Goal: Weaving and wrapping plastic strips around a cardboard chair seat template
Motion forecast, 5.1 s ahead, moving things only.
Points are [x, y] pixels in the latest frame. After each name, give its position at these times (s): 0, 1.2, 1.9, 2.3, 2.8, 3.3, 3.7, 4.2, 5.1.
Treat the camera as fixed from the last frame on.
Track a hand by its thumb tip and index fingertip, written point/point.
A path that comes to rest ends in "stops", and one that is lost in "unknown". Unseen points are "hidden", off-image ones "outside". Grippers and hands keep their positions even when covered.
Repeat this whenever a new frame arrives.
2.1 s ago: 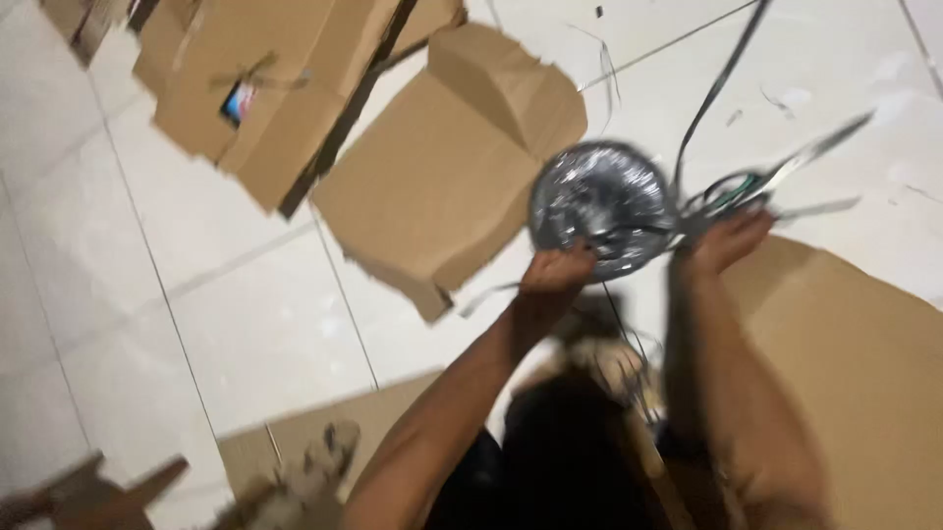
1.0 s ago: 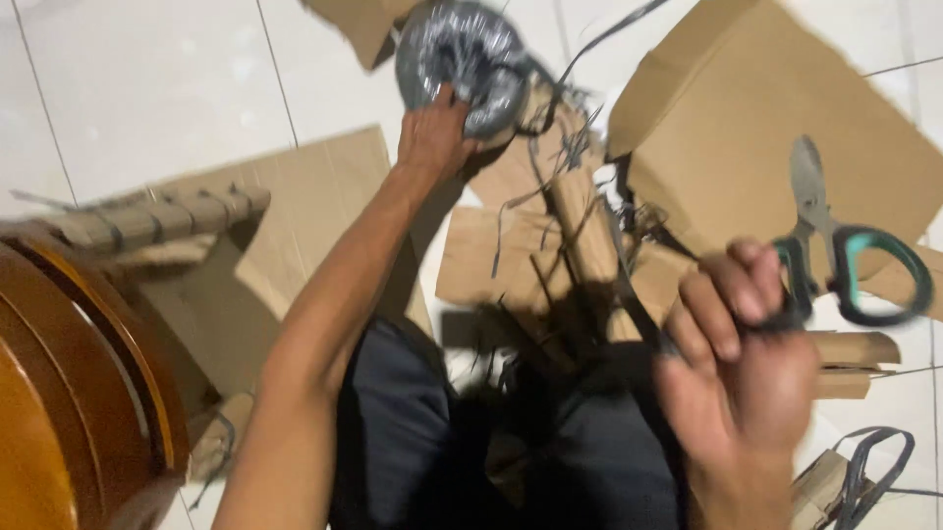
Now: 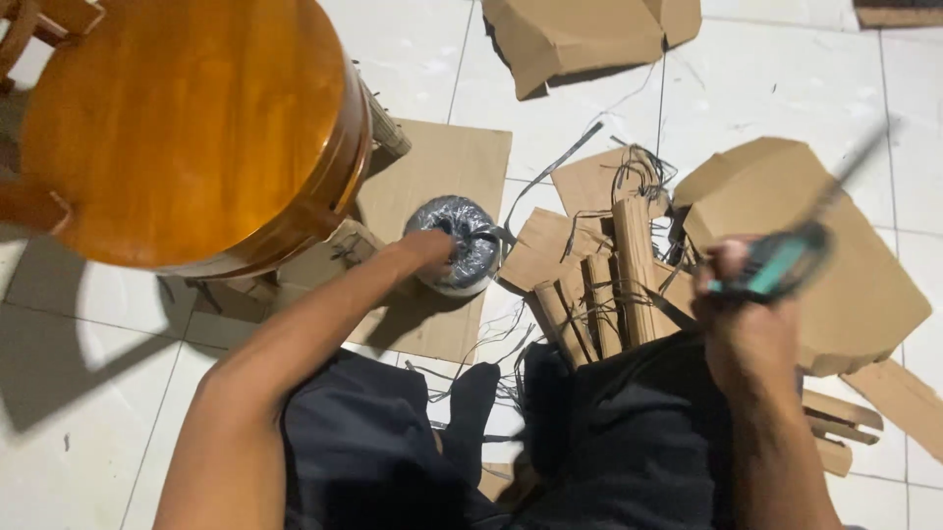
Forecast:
roll of gray plastic twine: [454, 244] [419, 239] stops
scissors with black and teal handles: [803, 236] [402, 311] [370, 220] [351, 241] stops
bunch of gray plastic strips: [675, 309] [594, 128] [579, 151] [585, 147] [531, 189] [621, 159] [495, 186] [513, 184] [493, 142]
left hand: [442, 270]/[441, 262] [465, 277]/[468, 290] [434, 234]/[421, 212] [497, 247]/[492, 202] [531, 209]/[532, 208] [437, 225]/[436, 197] [468, 196]/[473, 198] [454, 224]/[450, 171] [489, 210]/[494, 200]
right hand: [728, 245]/[722, 245] [579, 158]/[590, 169] [574, 168]/[579, 193] [576, 166]/[585, 184] [522, 171]/[514, 193] [610, 109]/[590, 131] [510, 158]/[498, 182] [531, 148]/[518, 167] [485, 164]/[477, 183]

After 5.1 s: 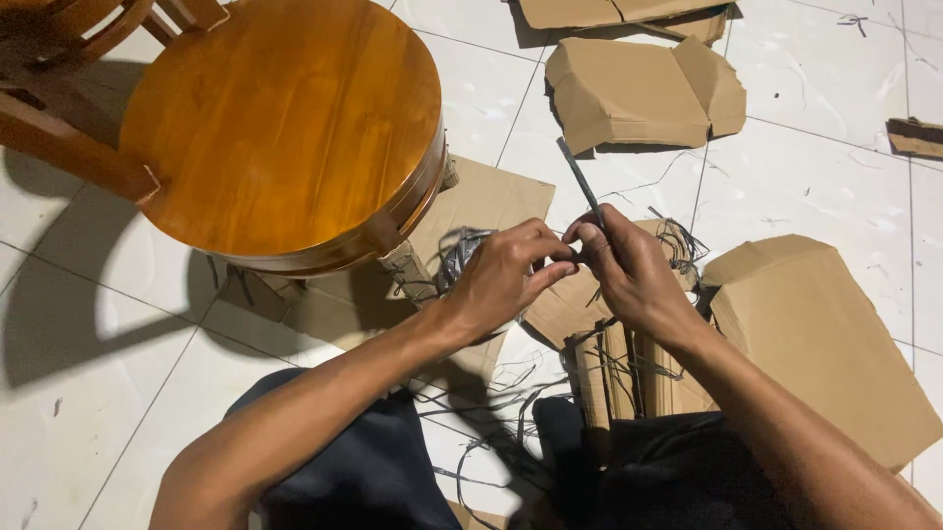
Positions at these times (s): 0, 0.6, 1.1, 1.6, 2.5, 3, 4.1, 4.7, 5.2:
scissors with black and teal handles: [460, 253] [460, 253] [460, 253] [460, 253] [460, 253] [460, 253] [460, 253] [444, 287] [433, 328]
bunch of gray plastic strips: [586, 206] [533, 207] [520, 221] [525, 218] [321, 182] [497, 286] [396, 270] [396, 257] [385, 234]
left hand: [566, 266]/[570, 257] [524, 205]/[525, 197] [501, 193]/[506, 172] [495, 185]/[502, 176] [28, 143]/[47, 126] [518, 298]/[509, 258] [429, 262]/[438, 268] [419, 250]/[433, 254] [392, 236]/[406, 241]
right hand: [581, 223]/[564, 239] [549, 236]/[531, 271] [537, 239]/[528, 278] [553, 239]/[534, 263] [596, 227]/[602, 265] [501, 296]/[512, 319] [487, 346]/[494, 342] [477, 308]/[479, 302] [451, 350]/[446, 353]

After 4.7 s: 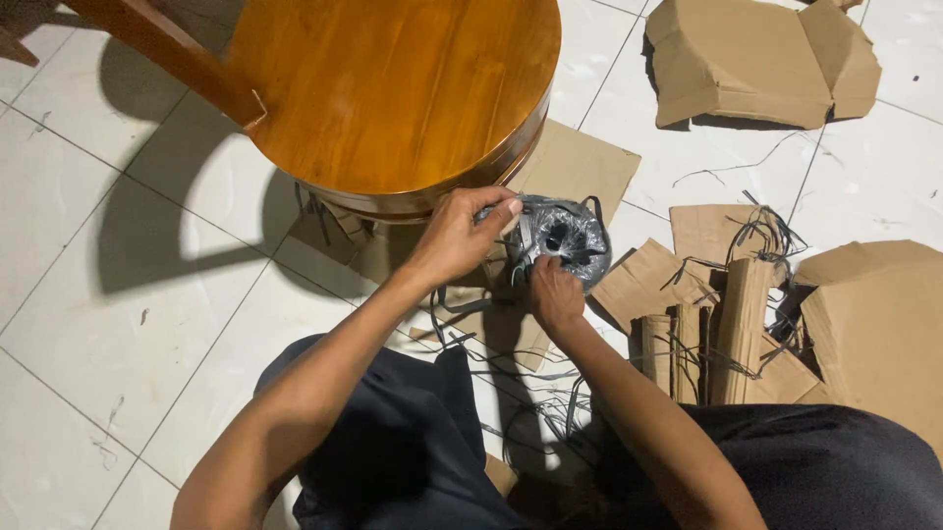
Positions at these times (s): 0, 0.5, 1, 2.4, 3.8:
scissors with black and teal handles: [526, 250] [517, 295] [525, 303] [538, 299] [560, 336]
bunch of gray plastic strips: [486, 213] [479, 188] [487, 201] [512, 242] [509, 187]
left hand: [510, 208]/[524, 214] [486, 191]/[499, 197] [496, 204]/[507, 213] [509, 244]/[510, 265] [504, 192]/[520, 197]
right hand: [544, 276]/[546, 270] [516, 315]/[510, 317] [508, 356]/[493, 341] [548, 366]/[496, 349] [549, 360]/[563, 361]

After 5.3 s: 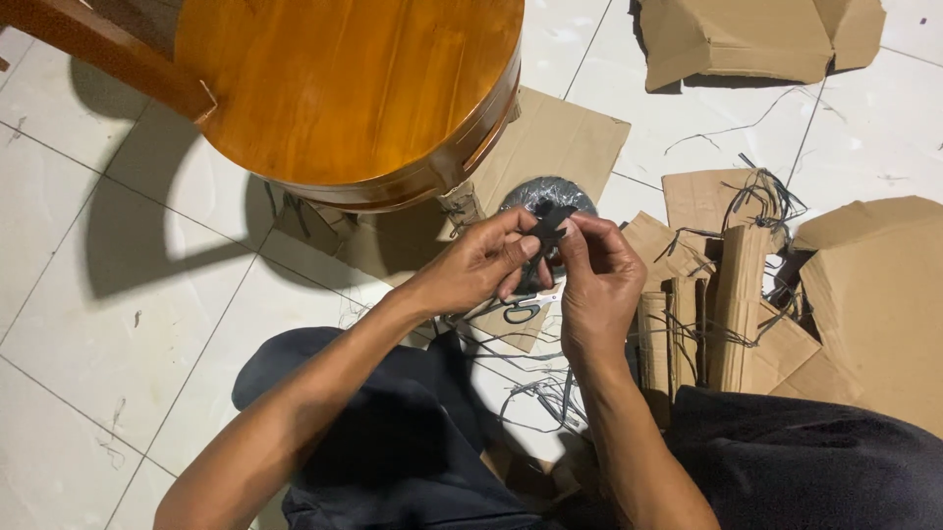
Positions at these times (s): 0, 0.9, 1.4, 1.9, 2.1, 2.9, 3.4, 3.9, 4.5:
bunch of gray plastic strips: [542, 236] [543, 263] [496, 221] [328, 202] [332, 201] [525, 276] [495, 228] [467, 213] [446, 211]
left hand: [535, 237]/[541, 234] [550, 250]/[537, 219] [462, 154]/[457, 161] [79, 131]/[100, 140] [79, 142]/[100, 150] [517, 272]/[488, 275] [496, 228]/[497, 241] [448, 214]/[448, 228] [422, 212]/[432, 219]
right hand: [559, 221]/[559, 220] [559, 235]/[551, 236] [545, 255]/[525, 281] [554, 269]/[565, 296] [545, 268]/[552, 298] [539, 265]/[538, 295] [587, 278]/[574, 286] [515, 323]/[529, 308] [533, 333]/[547, 318]

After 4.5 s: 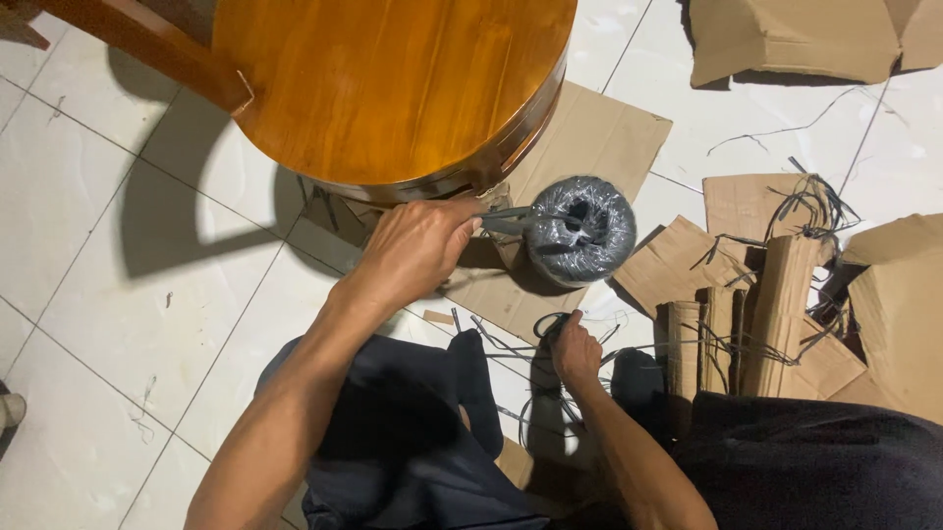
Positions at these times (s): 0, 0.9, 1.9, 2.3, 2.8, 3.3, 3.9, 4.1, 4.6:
scissors with black and teal handles: [560, 325] [574, 338] [570, 347] [559, 324] [551, 298] [554, 288] [540, 293] [528, 310] [539, 343]
bunch of gray plastic strips: [491, 222] [492, 219] [483, 212] [486, 210] [486, 215] [485, 226] [476, 192] [473, 188] [434, 152]
left hand: [466, 224]/[475, 230] [471, 222]/[487, 218] [465, 212]/[476, 210] [461, 212]/[480, 215] [460, 218]/[483, 223] [459, 226]/[476, 236] [457, 204]/[471, 214] [464, 203]/[461, 223] [441, 172]/[451, 193]
right hand: [560, 337]/[574, 322] [558, 341]/[585, 334] [519, 353]/[550, 316] [512, 369]/[539, 301] [551, 339]/[505, 287] [535, 313]/[513, 286] [507, 315]/[528, 288] [524, 342]/[531, 314] [543, 370]/[548, 357]

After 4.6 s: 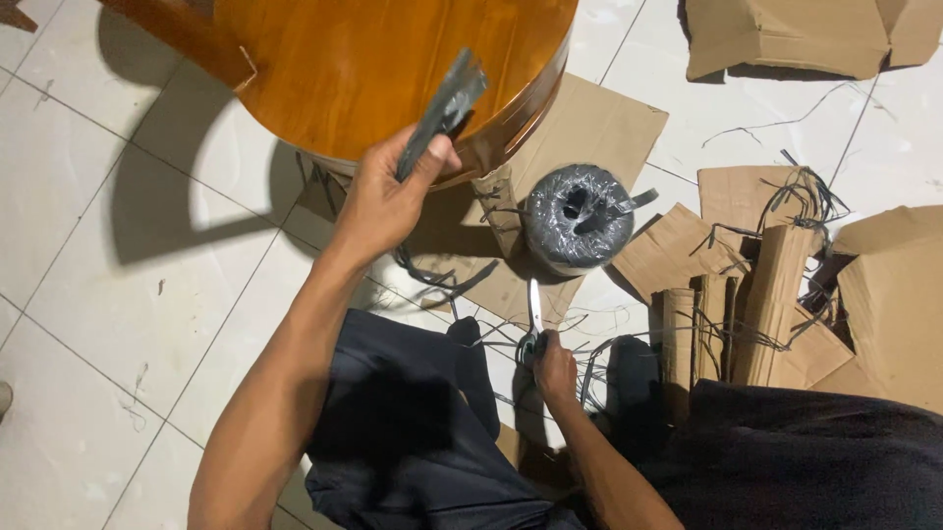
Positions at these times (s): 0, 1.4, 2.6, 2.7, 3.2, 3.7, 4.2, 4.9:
bunch of gray plastic strips: [435, 125] [414, 111] [508, 136] [490, 144] [519, 156] [520, 152] [540, 156] [604, 194]
left hand: [441, 145]/[451, 167] [426, 132]/[445, 159] [550, 181]/[524, 164] [544, 176]/[507, 164] [532, 176]/[527, 210] [542, 169]/[545, 195] [552, 181]/[550, 194] [558, 249]/[582, 219]
right hand: [538, 355]/[544, 342] [530, 361]/[537, 347] [505, 216]/[490, 217] [505, 218]/[490, 226] [530, 205]/[529, 184] [522, 216]/[529, 209] [547, 212]/[556, 193] [610, 189]/[577, 199]

